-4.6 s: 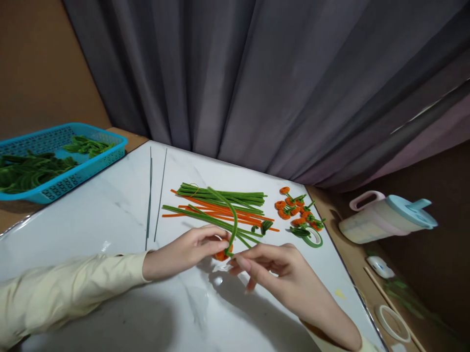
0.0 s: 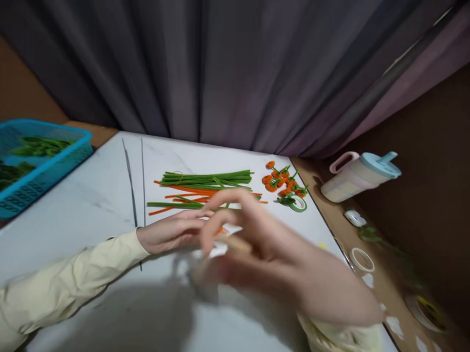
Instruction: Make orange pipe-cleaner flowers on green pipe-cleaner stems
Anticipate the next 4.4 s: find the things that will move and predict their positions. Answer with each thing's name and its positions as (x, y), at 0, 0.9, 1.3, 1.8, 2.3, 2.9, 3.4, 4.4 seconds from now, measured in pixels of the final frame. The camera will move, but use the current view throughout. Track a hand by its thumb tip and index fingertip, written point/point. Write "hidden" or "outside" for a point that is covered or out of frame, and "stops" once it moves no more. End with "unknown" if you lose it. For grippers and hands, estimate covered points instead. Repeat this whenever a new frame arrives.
orange pipe-cleaner flower with green stem: (220, 232) (203, 211) (199, 215) (195, 212) (196, 210) (195, 208) (195, 210) (199, 209)
thin wooden stick: hidden (238, 218) (237, 223) (236, 228) (239, 224) (235, 243) (238, 244) (239, 240)
left hand: (214, 225)/(223, 220) (204, 199)/(221, 199) (202, 202)/(219, 201) (197, 197)/(206, 201) (202, 199)/(205, 200) (202, 195)/(201, 201) (203, 198)/(203, 203) (207, 215)/(211, 210)

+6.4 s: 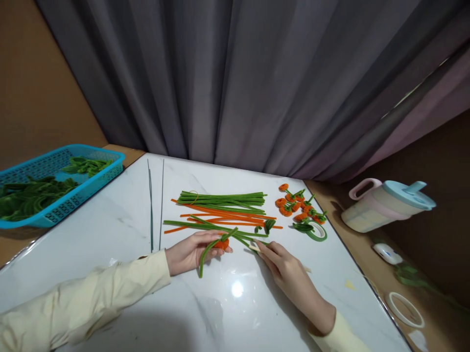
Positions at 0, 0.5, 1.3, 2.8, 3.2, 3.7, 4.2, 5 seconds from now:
orange pipe-cleaner flower with green stem: (222, 243) (222, 248) (222, 261) (224, 252) (222, 254) (216, 256) (215, 254) (221, 250)
thin wooden stick: (279, 258) (272, 257) (264, 255) (282, 262) (269, 254) (261, 273) (264, 281) (264, 288)
left hand: (218, 236)/(227, 235) (219, 242)/(229, 243) (225, 253)/(234, 259) (222, 250)/(235, 246) (220, 246)/(236, 247) (215, 243)/(229, 261) (217, 243)/(226, 257) (220, 242)/(233, 246)
right hand: (265, 252)/(254, 241) (261, 255)/(250, 241) (233, 250)/(226, 260) (268, 245)/(261, 248) (258, 242)/(244, 246) (240, 260)/(229, 263) (236, 258)/(229, 270) (237, 260)/(240, 281)

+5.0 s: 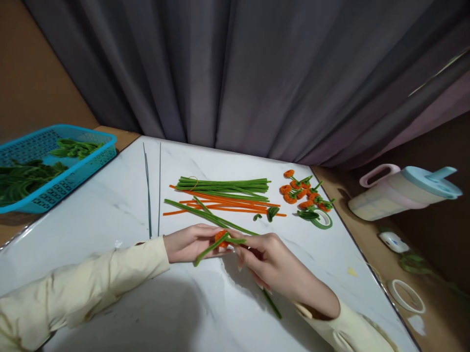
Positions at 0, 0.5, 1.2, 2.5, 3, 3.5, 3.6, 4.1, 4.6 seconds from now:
orange pipe-cleaner flower with green stem: (222, 239) (223, 235) (223, 236) (223, 228) (222, 238) stops
thin wooden stick: (268, 279) (264, 279) (262, 278) (266, 271) (273, 264) hidden hidden hidden hidden
left hand: (222, 231)/(235, 235) (224, 230)/(235, 230) (223, 230)/(236, 229) (222, 223)/(230, 224) (224, 229)/(232, 237) (228, 234)/(226, 244) (227, 233)/(229, 245) (229, 234)/(230, 249) (231, 236)/(234, 250)
right hand: (239, 249)/(242, 271) (231, 242)/(237, 261) (230, 244)/(232, 265) (245, 241)/(249, 211) (249, 241)/(240, 229) (228, 238)/(231, 244) (233, 237)/(236, 243) (238, 240)/(237, 246) (237, 241)/(235, 250)

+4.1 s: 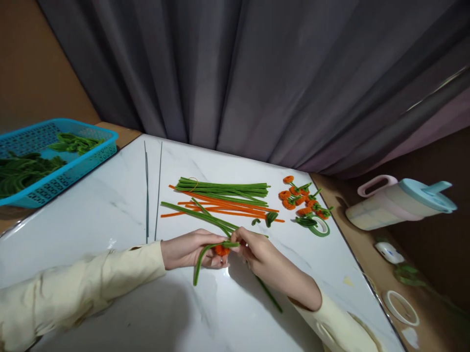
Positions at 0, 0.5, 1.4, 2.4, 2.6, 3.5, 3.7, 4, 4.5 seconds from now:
orange pipe-cleaner flower with green stem: (221, 249) (222, 246) (226, 252) (224, 268) (225, 271) (229, 236) (226, 243) (232, 233) (229, 259)
thin wooden stick: hidden hidden hidden (261, 258) (261, 254) (269, 268) (268, 268) hidden hidden
left hand: (228, 238)/(228, 254) (229, 241)/(232, 255) (228, 249)/(230, 255) (229, 254)/(219, 265) (230, 255)/(222, 267) (220, 246)/(225, 246) (221, 242)/(226, 247) (225, 229)/(227, 233) (233, 255)/(230, 259)
right hand: (237, 244)/(235, 251) (235, 246)/(233, 255) (233, 250)/(235, 251) (230, 276)/(231, 272) (236, 283)/(234, 273) (239, 244)/(236, 254) (242, 248)/(232, 253) (245, 234)/(245, 245) (250, 254)/(240, 257)

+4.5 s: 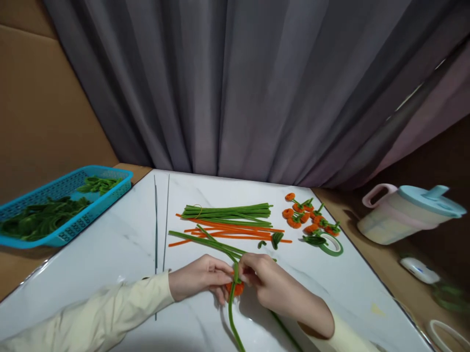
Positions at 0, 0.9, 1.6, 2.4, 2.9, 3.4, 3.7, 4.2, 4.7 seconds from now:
orange pipe-cleaner flower with green stem: (234, 286) (234, 274) (231, 276) (231, 276) (230, 274) (232, 268) (232, 269) (232, 278) (234, 280)
thin wooden stick: hidden hidden hidden hidden (281, 287) (269, 276) (273, 279) (278, 284) (283, 290)
left hand: (237, 281)/(236, 287) (236, 272)/(241, 275) (238, 275)/(243, 280) (235, 274)/(237, 286) (234, 274)/(239, 284) (231, 267)/(239, 257) (234, 267)/(238, 263) (237, 273)/(238, 276) (237, 275)/(236, 277)
right hand: (255, 281)/(245, 283) (238, 264)/(236, 271) (237, 267)/(239, 271) (236, 264)/(237, 270) (236, 271)/(233, 268) (243, 256)/(249, 269) (239, 279)/(244, 294) (233, 262)/(240, 282) (268, 265)/(277, 269)

